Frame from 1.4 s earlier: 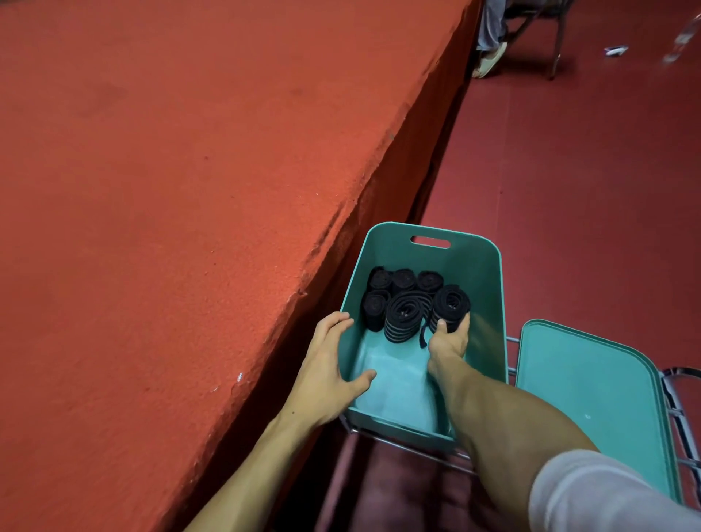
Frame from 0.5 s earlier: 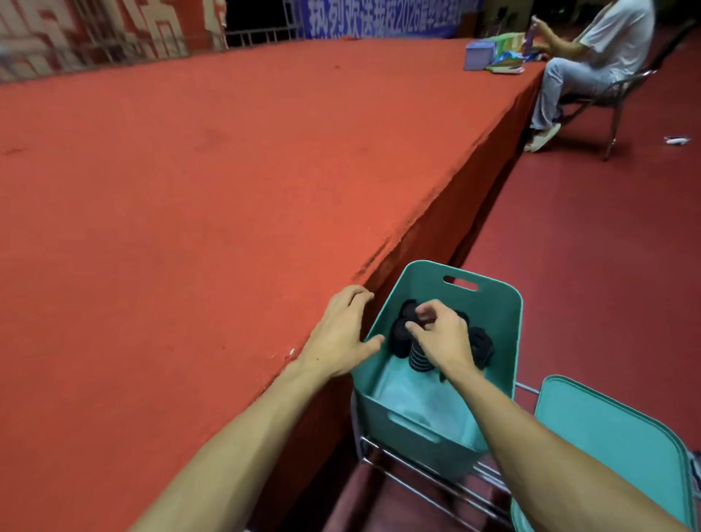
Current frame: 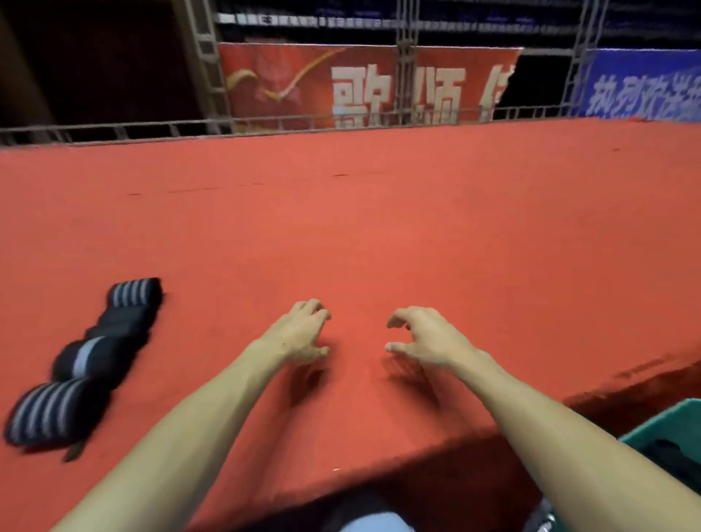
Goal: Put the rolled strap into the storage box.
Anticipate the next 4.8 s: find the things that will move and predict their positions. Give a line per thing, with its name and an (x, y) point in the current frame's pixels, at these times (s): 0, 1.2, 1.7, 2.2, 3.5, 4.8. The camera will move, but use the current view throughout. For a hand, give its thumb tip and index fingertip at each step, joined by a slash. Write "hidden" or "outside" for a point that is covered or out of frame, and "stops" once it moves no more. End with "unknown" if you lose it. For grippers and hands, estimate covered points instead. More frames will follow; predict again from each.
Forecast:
rolled black strap with grey stripes: (55, 414) hidden (96, 381) (171, 372) (255, 357) outside
rolled black strap with one grey stripe: (93, 360) (93, 360) (93, 360) (107, 357) (110, 374) (648, 479)
right hand: (380, 346)/(382, 326) (99, 412)/(104, 370) (105, 420)/(117, 348) (186, 401)/(178, 342) (263, 391)/(262, 326) (696, 518)/outside

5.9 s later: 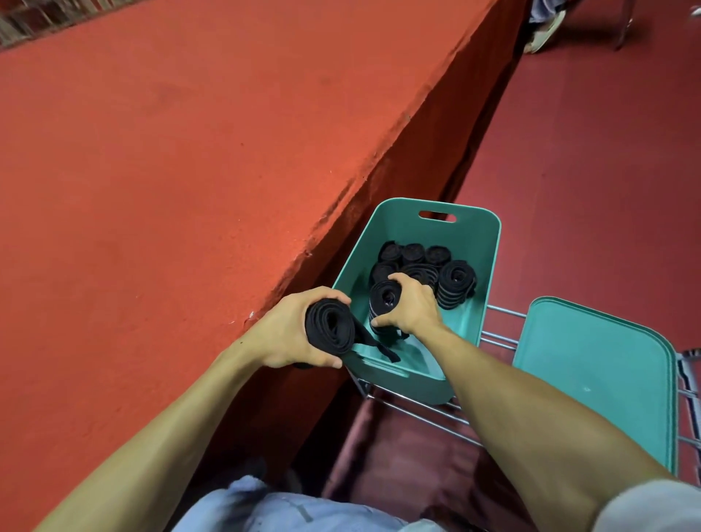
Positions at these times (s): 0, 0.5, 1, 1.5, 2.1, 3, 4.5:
rolled black strap with grey stripes: (384, 299) (377, 306) (371, 305) (373, 298) (376, 298) hidden hidden
rolled black strap with one grey stripe: (329, 327) (328, 328) (327, 333) (326, 334) (328, 336) (346, 281) (370, 292)
left hand: (342, 364)/(350, 305) (340, 364)/(349, 304) (333, 370)/(347, 309) (335, 371)/(350, 309) (336, 374)/(350, 310) (369, 310)/(355, 250) (376, 314)/(357, 272)
right hand: (369, 323)/(391, 275) (361, 325)/(386, 286) (359, 326)/(378, 285) (360, 315)/(381, 276) (365, 309)/(389, 271) (347, 298)/(353, 256) (355, 310)/(370, 257)

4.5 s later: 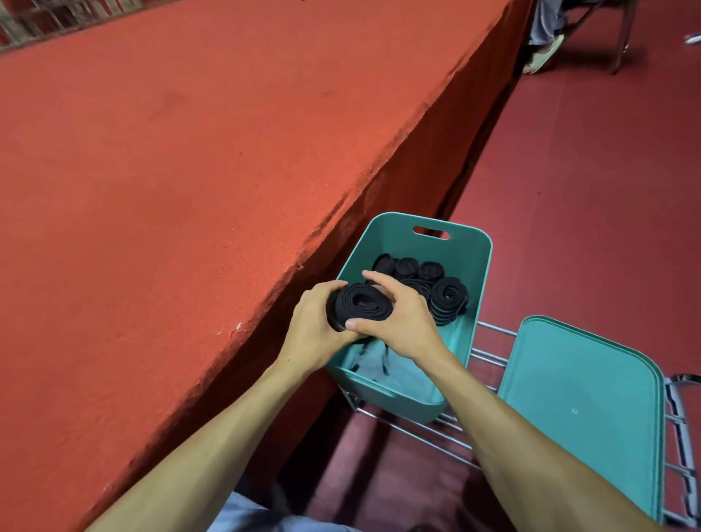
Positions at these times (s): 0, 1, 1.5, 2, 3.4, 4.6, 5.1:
rolled black strap with one grey stripe: (360, 307) (359, 312) (365, 322) (376, 327) (390, 339) (391, 334) (392, 329)
left hand: (365, 329)/(348, 286) (360, 331)/(344, 292) (358, 338)/(351, 296) (357, 346)/(347, 308) (337, 345)/(332, 292) stops
right hand: (344, 325)/(361, 272) (334, 331)/(355, 277) (344, 342)/(357, 286) (358, 346)/(371, 296) (380, 351)/(393, 326) (376, 345)/(406, 316) (377, 341)/(404, 312)

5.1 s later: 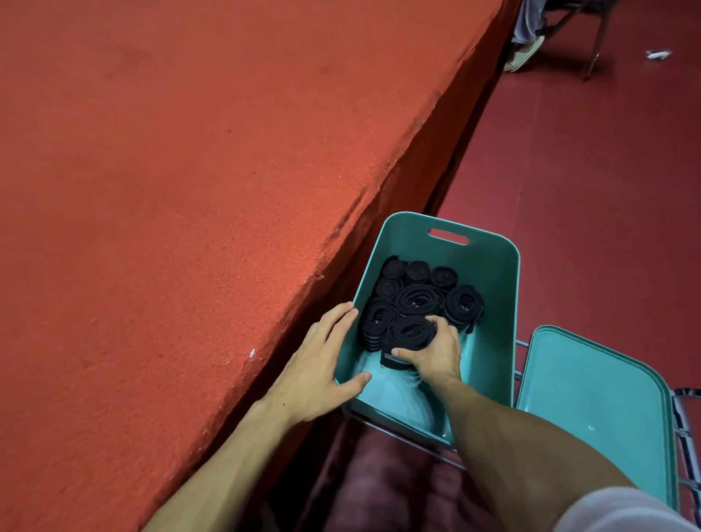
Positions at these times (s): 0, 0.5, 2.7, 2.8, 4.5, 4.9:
right hand: (392, 353)/(421, 320) (383, 350)/(419, 318) outside outside outside outside

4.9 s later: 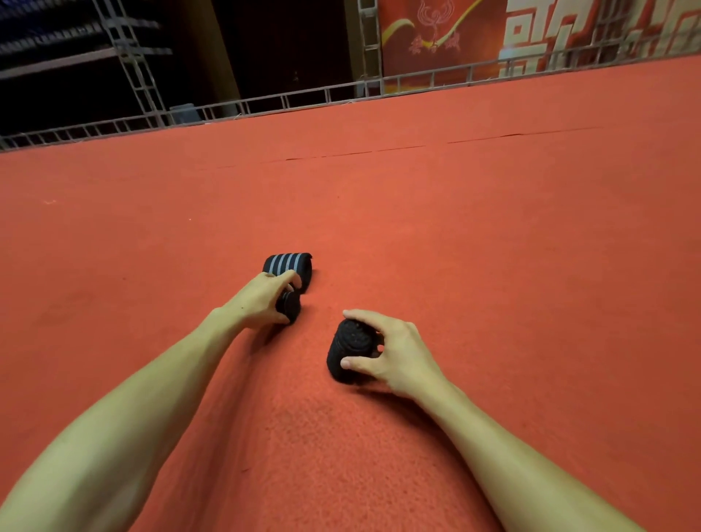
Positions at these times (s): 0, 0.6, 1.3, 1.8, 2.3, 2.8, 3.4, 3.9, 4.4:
small rolled black pinstriped strap: (353, 350) (631, 416) hidden hidden hidden hidden hidden hidden hidden
right hand: (344, 362)/(343, 312) (621, 454)/(638, 374) unknown

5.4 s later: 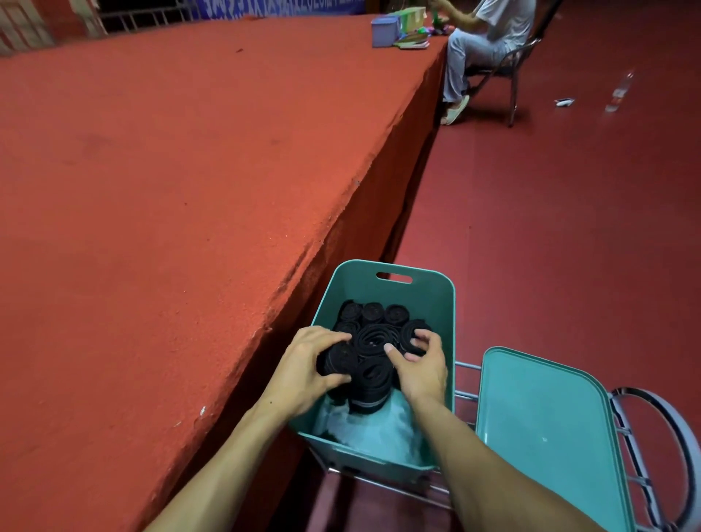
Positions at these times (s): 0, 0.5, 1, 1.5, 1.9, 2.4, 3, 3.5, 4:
small rolled black pinstriped strap: (338, 361) (334, 365) (345, 379) (367, 384) (374, 392) (390, 385) (367, 385) (333, 393) (328, 394)
left hand: (350, 379)/(351, 333) (347, 381)/(339, 332) (350, 398)/(343, 337) (337, 390)/(320, 346) (327, 395)/(316, 349) (326, 395)/(317, 349) (323, 408)/(314, 349) (319, 420)/(300, 350) (319, 418)/(298, 351)
right hand: (384, 346)/(409, 333) (330, 384)/(337, 331) (333, 394)/(338, 353) (359, 389)/(363, 351) (371, 405)/(367, 366) (381, 405)/(384, 367) (361, 400)/(367, 365) (324, 406)/(324, 369) (319, 411)/(318, 377)

